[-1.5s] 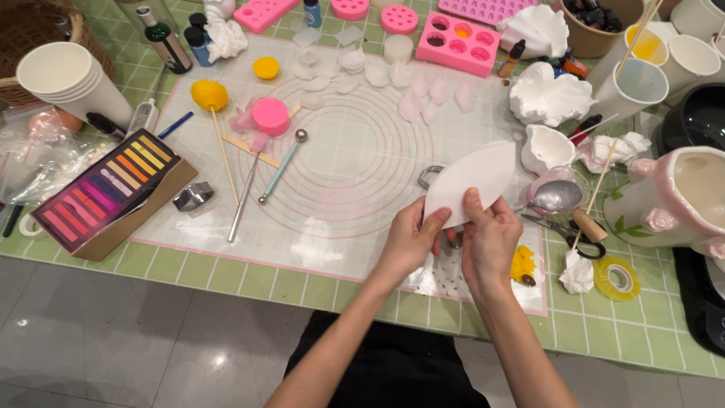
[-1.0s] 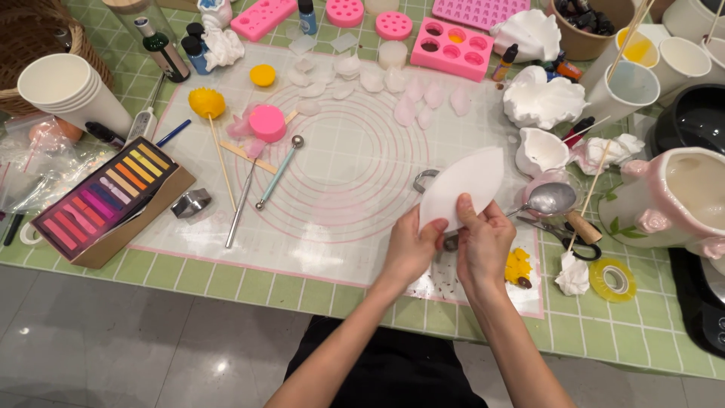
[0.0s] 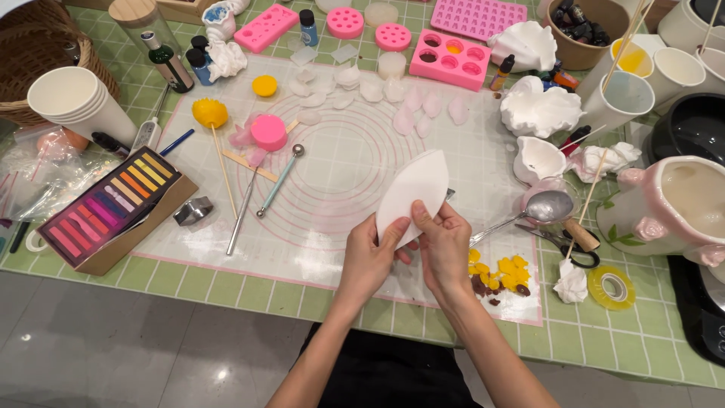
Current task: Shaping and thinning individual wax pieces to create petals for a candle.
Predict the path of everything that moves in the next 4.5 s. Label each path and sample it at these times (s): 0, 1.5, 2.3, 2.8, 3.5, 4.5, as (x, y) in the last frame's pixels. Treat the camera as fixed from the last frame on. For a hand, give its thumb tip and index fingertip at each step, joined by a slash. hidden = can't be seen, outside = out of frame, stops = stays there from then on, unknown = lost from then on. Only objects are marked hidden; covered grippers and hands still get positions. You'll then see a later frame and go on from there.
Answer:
white leaf-shaped veiner mold, upper half: (411, 198) (397, 218) (383, 226) (384, 244) (390, 240) (301, 191)
left hand: (406, 219)/(411, 219) (405, 214)/(402, 212) (388, 215)/(396, 208) (401, 229)/(402, 223) (401, 213)/(383, 193) (314, 220)/(309, 209)
right hand: (419, 202)/(414, 196) (412, 219)/(405, 209) (398, 242)/(414, 208) (402, 263)/(414, 227) (410, 262)/(413, 231) (423, 257)/(418, 228)

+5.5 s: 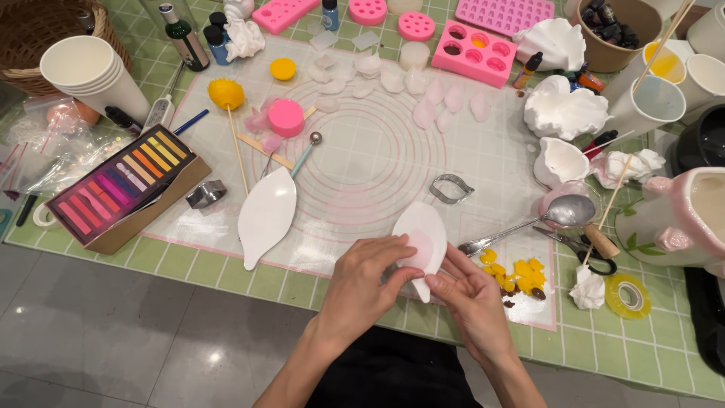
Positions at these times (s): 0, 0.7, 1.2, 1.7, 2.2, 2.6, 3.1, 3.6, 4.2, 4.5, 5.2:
pale pink wax petal: (418, 246) (417, 250) (445, 250) (479, 258) (459, 248) (450, 247) (449, 250) (465, 247) (470, 254) (471, 254) (478, 265)
teal-handled metal ball tool: (301, 160) (301, 160) (301, 160) (301, 160) (301, 160) (301, 160) (220, 33) (440, 253) (454, 269) (455, 257) (466, 274)
left hand: (414, 275)/(412, 250) (409, 255)/(407, 247) (422, 252)/(424, 233) (470, 272)/(457, 268) (272, 200)/(266, 198) (298, 166)/(291, 160) (229, 75)/(231, 73) (435, 264)/(433, 249) (441, 278)/(434, 274) (444, 266)/(433, 270) (452, 283)/(448, 280)
right hand: (433, 278)/(436, 241) (434, 290)/(441, 255) (488, 270)/(449, 253) (525, 234)/(475, 197) (467, 224)/(441, 196) (474, 211)/(430, 203) (483, 211)/(424, 207) (507, 215)/(446, 199) (524, 221)/(450, 207) (536, 222)/(450, 211) (562, 234)/(451, 214)

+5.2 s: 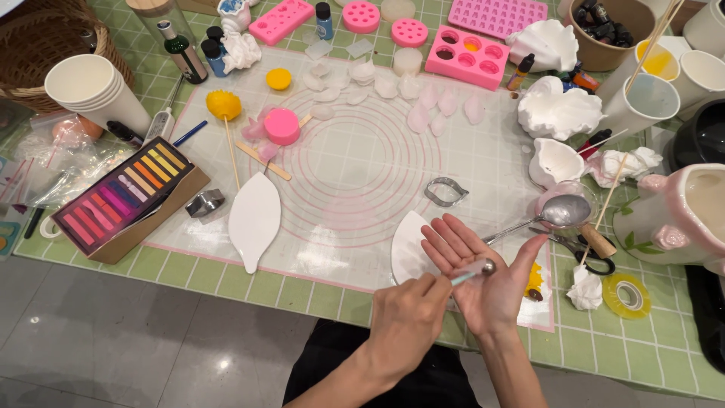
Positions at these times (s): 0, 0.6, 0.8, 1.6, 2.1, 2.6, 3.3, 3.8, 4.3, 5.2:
teal-handled metal ball tool: (459, 280) (439, 267) (433, 267) (434, 262) (432, 269) (437, 274) (439, 272) (436, 272) (434, 258) (443, 272)
left hand: (446, 288)/(443, 286) (434, 268)/(431, 271) (431, 271)/(419, 270) (430, 266)/(425, 260) (425, 271)/(420, 272) (434, 280)/(422, 279) (437, 281)/(424, 281) (435, 274)/(419, 284) (425, 264)/(421, 287) (439, 275)/(428, 279)
right hand: (553, 237)/(445, 219) (532, 232)/(453, 219) (528, 235)/(452, 223) (515, 227)/(453, 222) (517, 227)/(454, 217) (516, 225)/(456, 216) (510, 220)/(455, 215) (503, 223)/(449, 219) (506, 227)/(455, 221) (510, 228)/(458, 218)

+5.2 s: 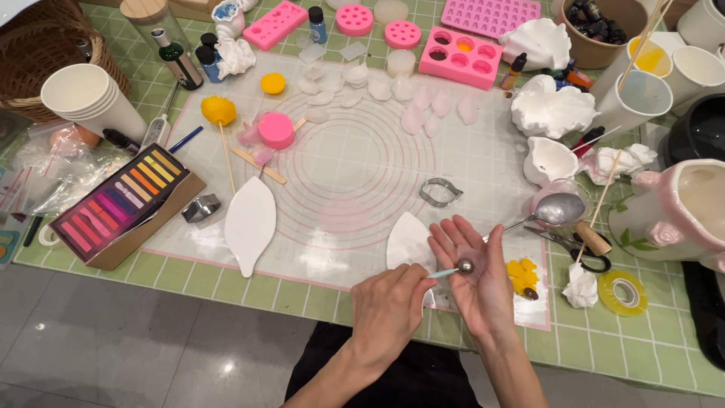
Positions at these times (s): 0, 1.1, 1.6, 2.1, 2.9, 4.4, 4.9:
pale pink wax petal: (470, 262) (472, 270) (469, 267) (474, 267) (469, 266) (448, 279) (445, 285)
teal-handled metal ball tool: (438, 274) (449, 286) (447, 280) (435, 280) (431, 263) (287, 230) (287, 230)
left hand: (434, 277)/(423, 281) (440, 296)/(435, 291) (440, 286)/(429, 295) (433, 293)/(424, 283) (416, 263)/(411, 279) (428, 273)/(435, 247) (429, 276)/(435, 263)
right hand: (504, 229)/(453, 220) (523, 237)/(462, 226) (517, 236)/(457, 229) (516, 236)/(453, 225) (506, 235)/(447, 226) (457, 278)/(426, 267) (457, 286)/(427, 277)

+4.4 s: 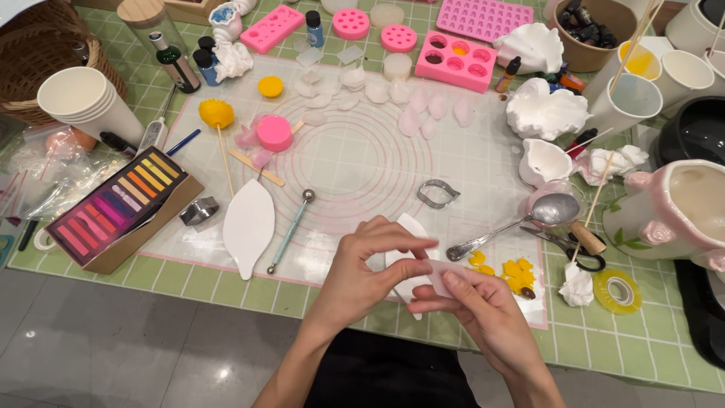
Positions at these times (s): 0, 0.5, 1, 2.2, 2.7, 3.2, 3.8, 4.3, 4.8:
pale pink wax petal: (446, 278) (443, 285) (441, 284) (435, 237) (439, 241) (442, 241) (451, 247) (451, 249) (460, 252)
left hand: (426, 272)/(433, 247) (428, 275)/(434, 262) (424, 272)/(426, 262) (422, 230)/(424, 205) (432, 228)/(426, 214) (430, 226)/(425, 211) (444, 229)/(437, 214) (444, 231)/(439, 216) (457, 232)/(451, 220)
right hand: (455, 277)/(424, 267) (455, 285)/(425, 277) (453, 286)/(425, 276) (450, 244)/(448, 224) (457, 240)/(458, 221) (476, 242)/(474, 232) (480, 243)/(464, 233) (483, 251)/(477, 240) (473, 256)/(469, 247)

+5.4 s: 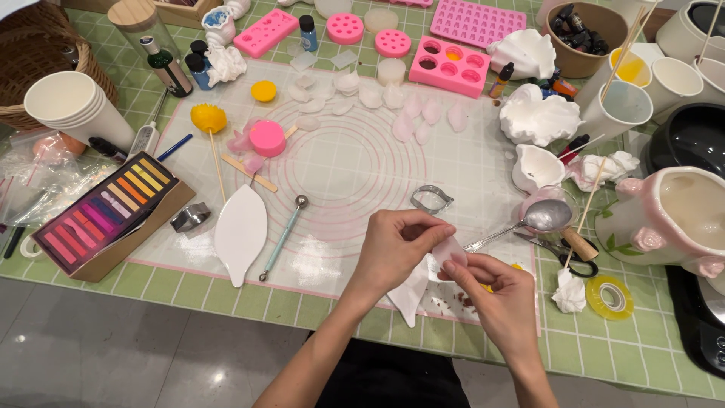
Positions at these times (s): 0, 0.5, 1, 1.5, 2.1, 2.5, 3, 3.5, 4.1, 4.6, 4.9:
pale pink wax petal: (450, 253) (451, 250) (452, 250) (454, 249) (426, 169) (379, 111) (378, 111) (380, 110) (380, 123) stops
left hand: (447, 232)/(448, 227) (450, 226)/(450, 223) (440, 224)/(450, 227) (441, 223)/(453, 223) (414, 158)/(417, 151) (374, 102)/(372, 101) (369, 100)/(373, 99) (371, 105)/(372, 100) (347, 96)/(349, 89) (316, 206)/(329, 195) (325, 212)/(335, 203)
right hand: (453, 267)/(452, 256) (449, 266)/(435, 270) (457, 267)/(438, 272) (452, 268)/(435, 275) (450, 227)/(439, 215) (486, 182)/(474, 177) (475, 186)/(470, 179) (470, 186)/(468, 175) (472, 171)/(469, 158) (377, 226)/(376, 216) (368, 226)/(368, 220)

